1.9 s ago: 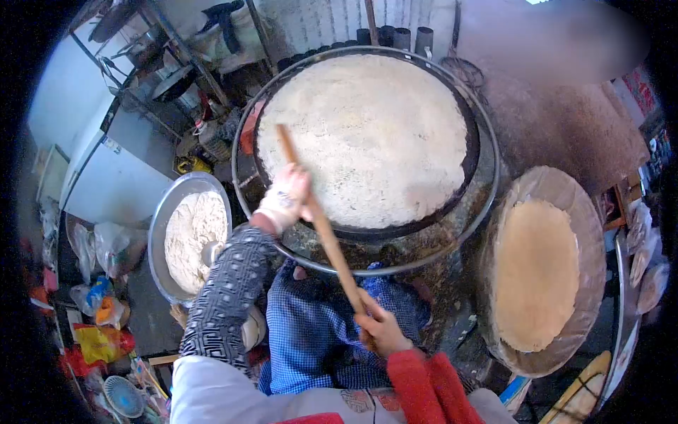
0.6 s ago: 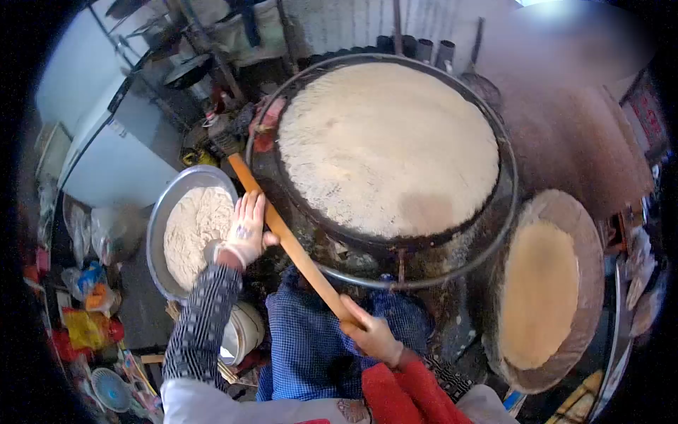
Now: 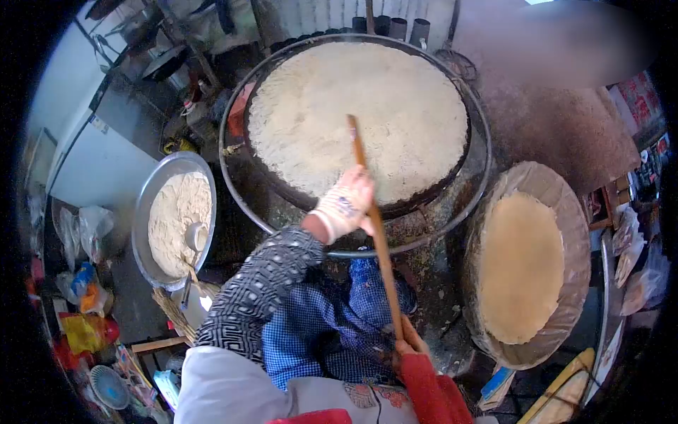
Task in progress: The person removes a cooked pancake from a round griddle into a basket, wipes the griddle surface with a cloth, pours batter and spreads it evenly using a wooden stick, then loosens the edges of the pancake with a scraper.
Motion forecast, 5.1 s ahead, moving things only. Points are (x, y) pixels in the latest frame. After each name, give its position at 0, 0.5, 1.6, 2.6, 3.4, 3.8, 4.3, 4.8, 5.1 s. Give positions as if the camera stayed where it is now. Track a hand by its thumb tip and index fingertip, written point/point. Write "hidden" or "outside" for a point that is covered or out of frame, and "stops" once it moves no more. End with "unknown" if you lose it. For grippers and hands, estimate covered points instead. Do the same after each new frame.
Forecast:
long wooden spreading stick: (379, 235) (357, 187) (401, 223) (414, 238) (427, 216) (393, 183) (351, 194) (308, 239) (289, 320)
left hand: (370, 232)/(369, 179) (269, 230)/(259, 217) (406, 226)/(415, 179) (419, 244)/(437, 196) (430, 235)/(447, 172) (382, 172)/(385, 133) (262, 231)/(259, 210) (395, 330)/(396, 315) (358, 326)/(355, 315)
right hand: (396, 340)/(403, 317) (411, 276)/(410, 249) (417, 327)/(421, 304) (405, 348)/(417, 327) (415, 339)/(433, 316) (408, 269)/(412, 251) (409, 289)/(414, 262) (382, 340)/(375, 313) (313, 385)/(302, 360)

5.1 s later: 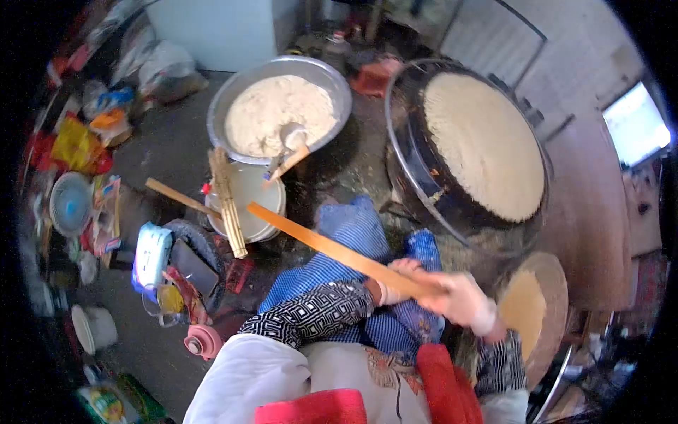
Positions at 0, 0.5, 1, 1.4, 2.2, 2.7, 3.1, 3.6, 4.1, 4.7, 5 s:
long wooden spreading stick: (344, 255) (264, 225) stops
blue scraper: (448, 411) (448, 411) (448, 411) (448, 411) (448, 411) (447, 403) (486, 331) (479, 198) (478, 194) (476, 191) (469, 193)
left hand: (420, 286)/(421, 276) (411, 280)/(411, 273) outside (474, 374)/(461, 376) (387, 237)/(388, 219) (395, 239)/(398, 217) (380, 225)/(378, 207) (368, 144)/(375, 127) (386, 153)/(381, 148) (393, 221)/(390, 189) (389, 218)/(386, 187)
right hand: (419, 303)/(417, 277) (445, 357)/(433, 322) (507, 393)/(510, 380) outside/(462, 420) (443, 331)/(443, 338) (439, 405)/(444, 414) (471, 332)/(478, 328) (488, 209)/(489, 197) (488, 195)/(489, 193) (490, 197)/(488, 194) (485, 201)/(484, 198)

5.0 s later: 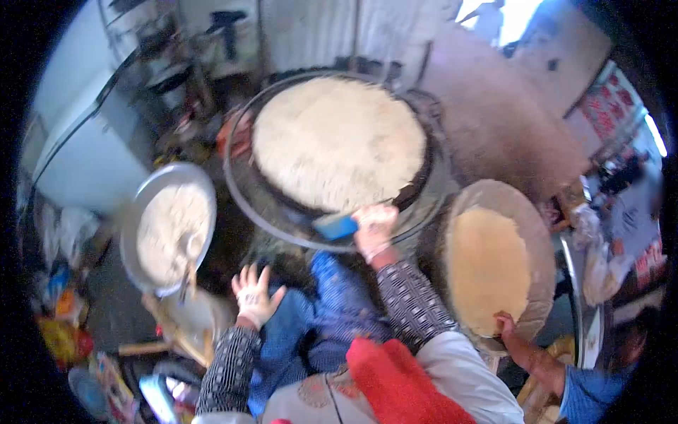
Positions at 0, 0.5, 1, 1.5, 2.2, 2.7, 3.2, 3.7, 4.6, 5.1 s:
blue scraper: (340, 224) (324, 219) (326, 212) (331, 215) (316, 205) (309, 202) (287, 181) (295, 177) (300, 174) (307, 180)
round rotating griddle with metal ring: (339, 148) (339, 148) (339, 148) (334, 157) (337, 158) (334, 155) (323, 145) (330, 154) (326, 163) (324, 163)
large thin pale pancake: (339, 143) (339, 143) (341, 144) (336, 145) (337, 138) (338, 138) (340, 135) (342, 133) (331, 140) (325, 136)
left hand: (283, 292)/(266, 267) (277, 287)/(259, 264) (241, 258)/(225, 239) (252, 225)/(251, 226) (316, 284)/(310, 271) (264, 232)/(258, 224) (330, 275)/(329, 260) (316, 266)/(304, 261) (276, 247)/(267, 234) (316, 265)/(311, 255)
right hand: (360, 220)/(358, 218) (343, 214)/(344, 212) (344, 206)/(342, 204) (344, 205)/(346, 205) (335, 201)/(332, 197) (332, 205)/(326, 194) (309, 186)/(304, 176) (317, 184)/(313, 172) (322, 180)/(317, 170) (327, 179)/(323, 173)

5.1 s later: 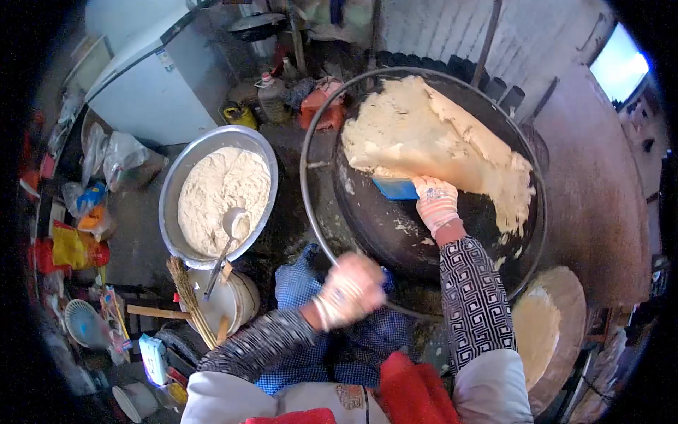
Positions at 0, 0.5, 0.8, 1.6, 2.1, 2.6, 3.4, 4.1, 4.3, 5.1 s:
blue scraper: (397, 188) (514, 209) (442, 142) (534, 243) (475, 247) (452, 237) (400, 205) (393, 246) (401, 245) (448, 228)
round rotating griddle with metal ring: (434, 178) (437, 174) (442, 170) (462, 181) (485, 183) (485, 183) (441, 186) (428, 238) (427, 252) (417, 295)
large thin pale pancake: (436, 143) (428, 171) (435, 171) (464, 176) (474, 166) (471, 166) (447, 162) (447, 201) (452, 210) (492, 224)
left hand: (382, 297)/(380, 283) (319, 192)/(312, 185) (355, 255)/(334, 255) (380, 300)/(363, 279) (432, 253)/(444, 203) (454, 215)/(464, 200) (389, 318)/(385, 298) (362, 347)/(362, 322) (327, 328)/(324, 297) (331, 364)/(336, 347)
right hand: (421, 195)/(418, 186) (510, 220)/(510, 204) (437, 139)/(435, 141) (530, 253)/(530, 242) (493, 260)/(493, 246) (471, 250)/(470, 236) (422, 214)/(422, 197) (412, 256)/(415, 242) (422, 259)/(426, 243) (454, 242)/(458, 232)

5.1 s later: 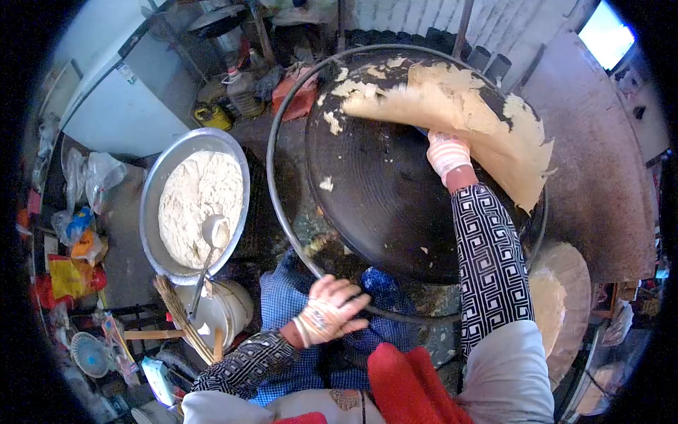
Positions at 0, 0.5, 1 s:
blue scraper: (423, 131) (476, 176) (521, 223)
round rotating griddle with metal ring: (422, 166) (431, 164) (438, 171)
large thin pale pancake: (461, 119) (448, 143) (446, 161)
left hand: (366, 322)/(363, 295) (346, 313)/(330, 287) (324, 279)/(317, 272)
right hand: (434, 140)/(434, 133) (467, 145)/(466, 135) (528, 234)/(528, 218)

